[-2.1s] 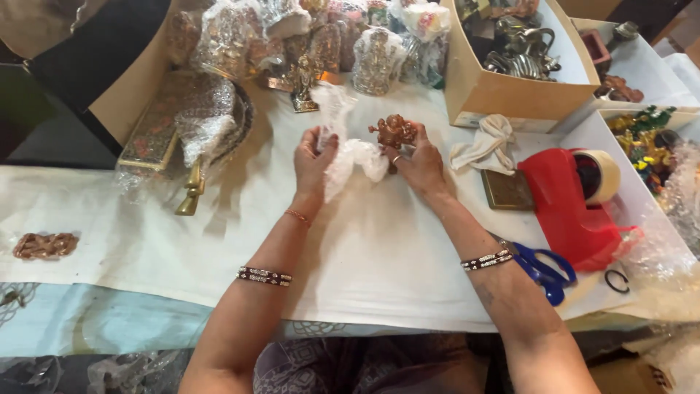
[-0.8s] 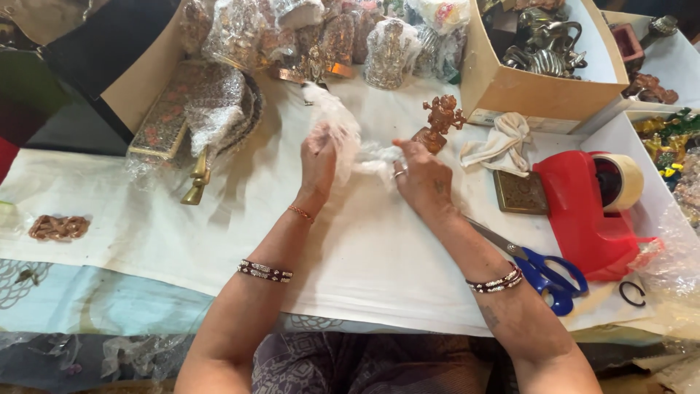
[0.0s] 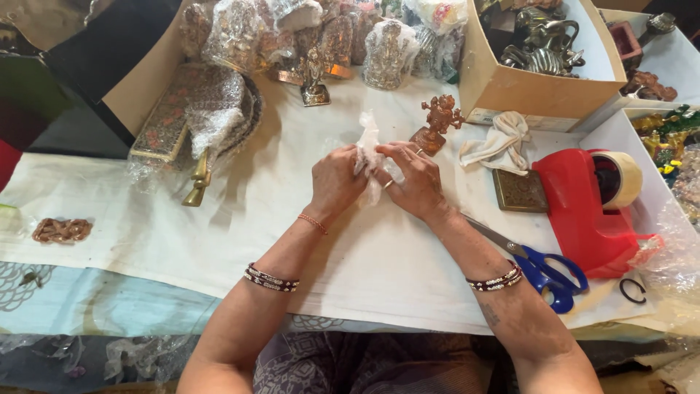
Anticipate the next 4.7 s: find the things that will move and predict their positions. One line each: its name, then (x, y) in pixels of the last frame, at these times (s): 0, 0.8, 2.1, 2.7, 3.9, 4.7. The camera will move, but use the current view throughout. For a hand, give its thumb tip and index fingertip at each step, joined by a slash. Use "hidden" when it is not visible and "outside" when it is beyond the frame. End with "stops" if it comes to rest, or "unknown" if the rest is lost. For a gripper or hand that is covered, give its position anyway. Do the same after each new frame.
bubble wrap sheet: (367, 148) (382, 157) (400, 153) (376, 154) (381, 189) (371, 197)
crumpled clear plastic scrap: (373, 184) (545, 117) (523, 120) stops
left hand: (370, 165)/(368, 160) (381, 184)/(374, 167) (387, 158)/(374, 129) (338, 136)/(337, 129) (390, 167)/(377, 148) (380, 155)/(365, 151)
right hand: (379, 170)/(380, 146) (483, 131)/(529, 115) (400, 145)/(391, 148) (417, 132)/(411, 132) (399, 148)/(403, 142) (389, 155)/(391, 145)

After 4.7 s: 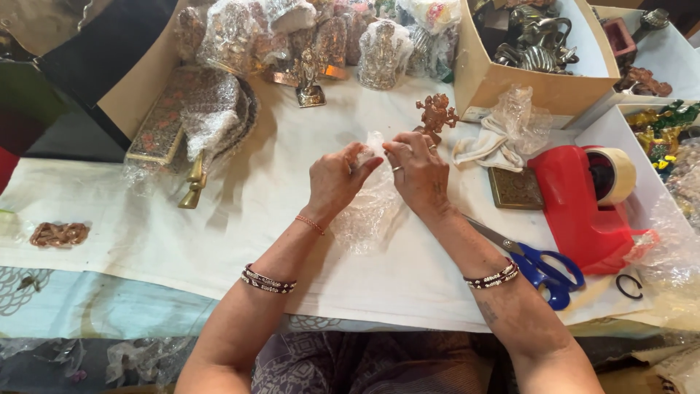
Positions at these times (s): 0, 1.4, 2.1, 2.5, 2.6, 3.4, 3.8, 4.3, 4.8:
bubble wrap sheet: (370, 197) (373, 177) (381, 173) (363, 185) (360, 172) (378, 171) (376, 173) (383, 168) (366, 156)
left hand: (378, 156)/(363, 152) (348, 134)/(348, 134) (345, 147)/(341, 127) (350, 140)/(344, 143) (335, 129)/(329, 137) (375, 158)/(363, 125) (373, 179)/(362, 152) (381, 190)/(368, 147) (369, 173)/(345, 138)
right hand: (387, 155)/(389, 146) (394, 149)/(395, 138) (411, 133)/(405, 145) (378, 171)/(386, 152) (388, 161)/(393, 148) (404, 141)/(401, 147) (391, 152)/(400, 147) (431, 138)/(430, 138) (374, 179)/(373, 157)

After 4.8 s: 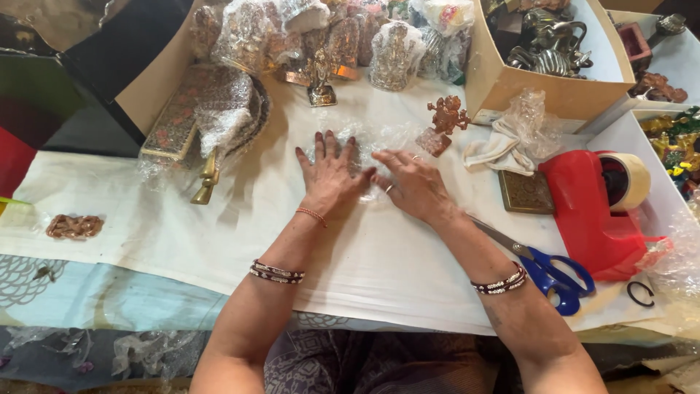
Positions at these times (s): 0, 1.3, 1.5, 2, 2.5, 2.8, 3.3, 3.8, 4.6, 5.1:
bubble wrap sheet: (374, 155) (380, 152) (382, 155) (376, 158) (379, 156) (375, 155) (386, 152) (372, 146) (385, 142) (381, 148)
left hand: (376, 172)/(353, 137) (371, 161)/(369, 140) (379, 167)/(374, 130) (364, 157)/(362, 150) (374, 155)/(366, 150) (361, 148)/(357, 147) (381, 168)/(364, 168) (351, 139)/(340, 147) (366, 146)/(353, 138) (369, 160)/(366, 147)
right hand: (381, 178)/(380, 156) (385, 166)/(390, 154) (389, 164)/(393, 155) (379, 173)/(384, 161) (384, 164)/(389, 159) (386, 162)/(394, 146) (408, 142)/(403, 154) (398, 157)/(398, 150) (422, 138)/(423, 135) (402, 149)/(399, 147)

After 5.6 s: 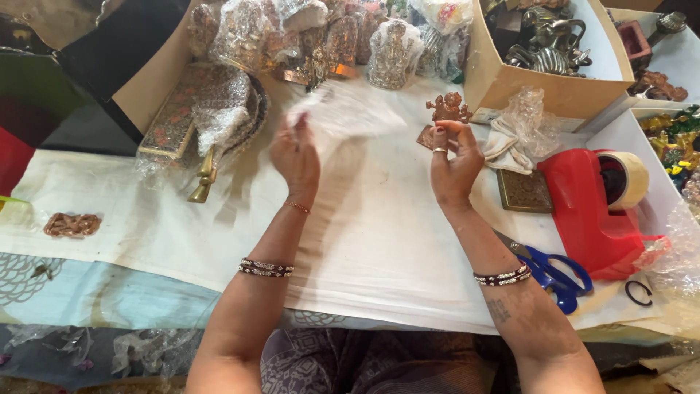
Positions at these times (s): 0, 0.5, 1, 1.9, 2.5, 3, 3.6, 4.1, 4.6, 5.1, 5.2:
bubble wrap sheet: (345, 114) (358, 141) (364, 154) (375, 138) (379, 145) (370, 142) (382, 155) (379, 167) (360, 204) (351, 200) (350, 204)
left hand: (312, 121)/(314, 134) (376, 179)/(378, 161) (358, 165)/(348, 146) (396, 185)/(397, 147) (396, 188)/(384, 151) (363, 158)/(359, 139) (380, 190)/(355, 142) (388, 204)/(364, 145) (375, 166)/(378, 151) (348, 149)/(350, 137) (361, 165)/(364, 162)
right hand: (436, 127)/(436, 126) (401, 148)/(398, 139) (393, 170)/(391, 150) (415, 139)/(408, 142) (400, 157)/(400, 156) (390, 176)/(389, 168) (429, 146)/(418, 136) (386, 175)/(394, 147) (371, 213)/(368, 180) (366, 216)/(357, 178) (367, 217)/(361, 179)

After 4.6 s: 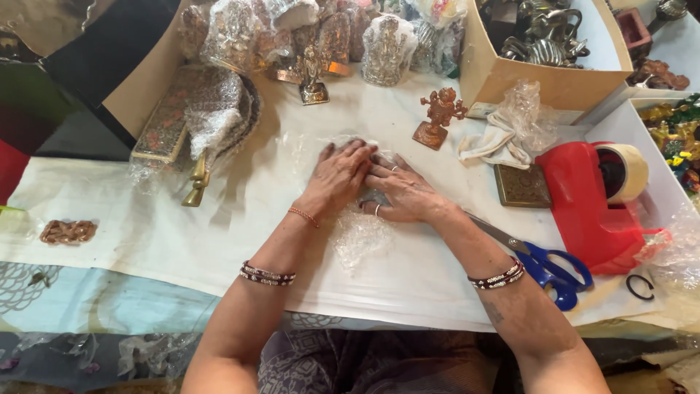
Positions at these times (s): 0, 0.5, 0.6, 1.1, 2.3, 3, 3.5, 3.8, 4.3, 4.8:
bubble wrap sheet: (354, 202) (344, 199) (344, 203) (343, 199) (364, 214) (360, 211) (365, 185) (363, 176) (362, 188) (365, 177)
left hand: (368, 165)/(371, 149) (341, 148)/(342, 136) (354, 164)/(357, 160) (343, 152)/(333, 127) (363, 148)/(359, 147) (361, 146)/(356, 140) (332, 124)/(332, 135) (325, 122)/(311, 112) (379, 175)/(380, 153) (333, 152)/(311, 132)
right hand: (365, 212)/(361, 179) (360, 215)/(350, 177) (361, 216)/(354, 178) (361, 215)/(352, 179) (379, 165)/(379, 163) (375, 163)/(379, 159) (391, 150)/(398, 153) (402, 137)/(407, 126) (382, 189)/(380, 150) (402, 150)/(410, 136)

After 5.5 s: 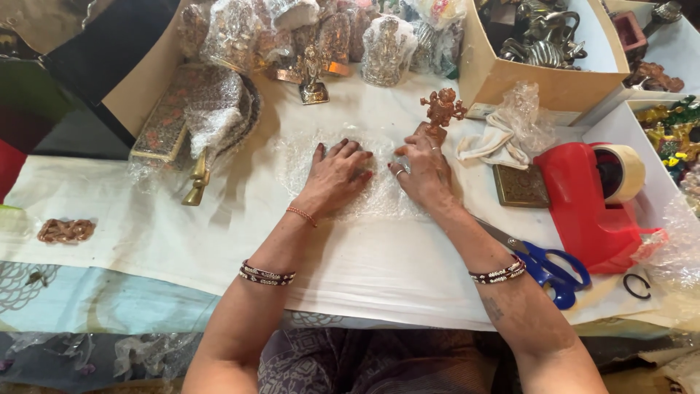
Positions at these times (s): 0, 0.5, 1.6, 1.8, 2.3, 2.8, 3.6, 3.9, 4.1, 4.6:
copper deity figurine: (440, 113) (440, 113) (440, 113) (440, 113) (440, 113) (440, 113) (440, 113) (442, 123) (442, 124) (452, 122)
bubble wrap sheet: (372, 177) (364, 182) (360, 193) (359, 191) (354, 195) (361, 179) (371, 184) (372, 184) (369, 185) (332, 86)
left hand: (369, 175)/(368, 151) (366, 153)/(369, 134) (358, 145)/(356, 142) (351, 140)/(348, 136) (350, 133)/(344, 135) (345, 134)/(340, 109) (360, 162)/(346, 132) (352, 163)/(326, 140) (349, 162)/(332, 150) (350, 133)/(350, 135)
right hand: (392, 167)/(399, 156) (389, 159)/(386, 152) (375, 161)/(383, 154) (376, 160)/(386, 161) (391, 147)/(389, 152) (384, 160)/(385, 146) (437, 125)/(461, 93) (442, 124)/(455, 108) (444, 125)/(446, 118) (455, 124)/(463, 116)

